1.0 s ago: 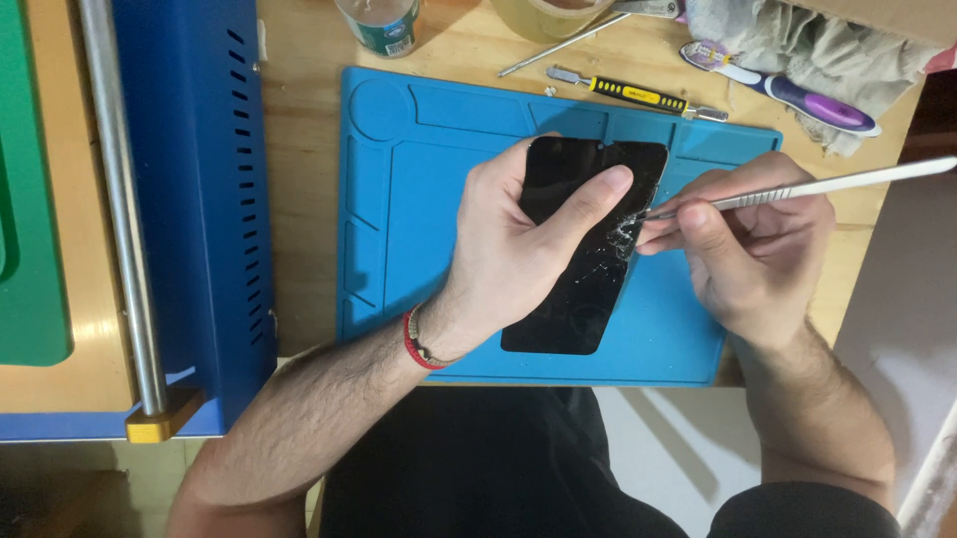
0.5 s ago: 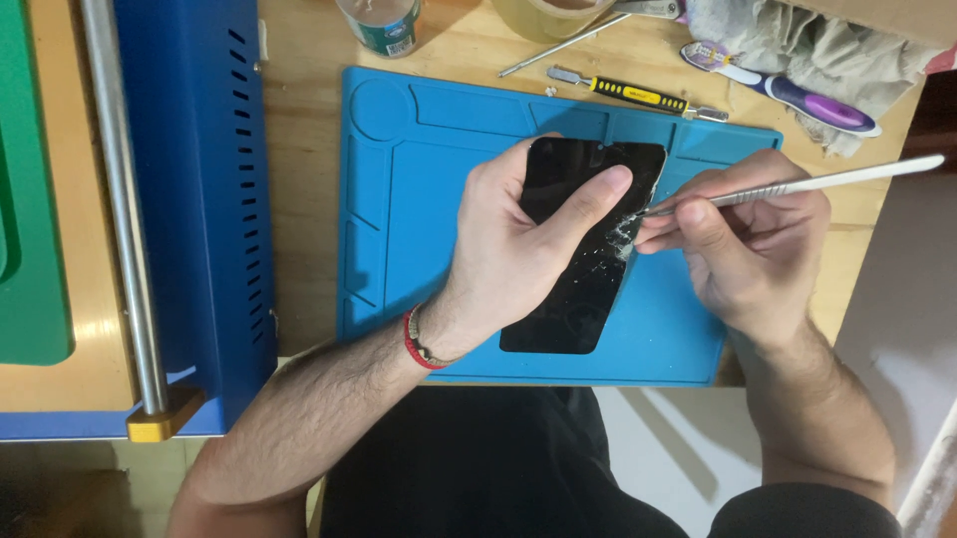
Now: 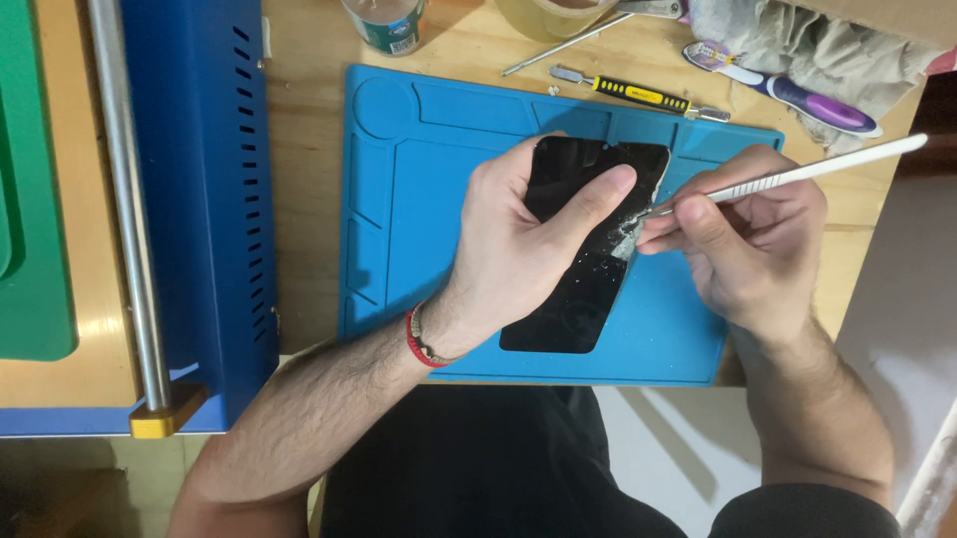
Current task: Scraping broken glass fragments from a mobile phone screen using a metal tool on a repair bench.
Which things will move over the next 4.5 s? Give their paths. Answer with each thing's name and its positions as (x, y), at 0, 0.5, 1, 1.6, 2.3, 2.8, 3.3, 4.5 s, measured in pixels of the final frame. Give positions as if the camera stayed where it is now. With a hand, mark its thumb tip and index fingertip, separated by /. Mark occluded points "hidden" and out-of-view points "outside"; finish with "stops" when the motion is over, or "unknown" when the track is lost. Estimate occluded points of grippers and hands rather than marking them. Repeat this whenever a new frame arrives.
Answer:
silver metal scalpel: (783, 178) (784, 182) (781, 179) (774, 173) (758, 169) (761, 175) (781, 168) (772, 165)
left hand: (625, 171)/(606, 189) (622, 171)/(599, 194) (622, 168)/(591, 198) (626, 172)/(591, 202) (626, 171)/(599, 198) (621, 169)/(611, 182) (620, 169)/(604, 182) (635, 182)/(607, 206)
right hand: (688, 204)/(686, 197) (688, 199)/(691, 197) (690, 194)/(686, 198) (679, 205)/(683, 200) (683, 198)/(682, 194) (668, 208)/(673, 199) (686, 193)/(694, 182) (683, 214)/(694, 206)

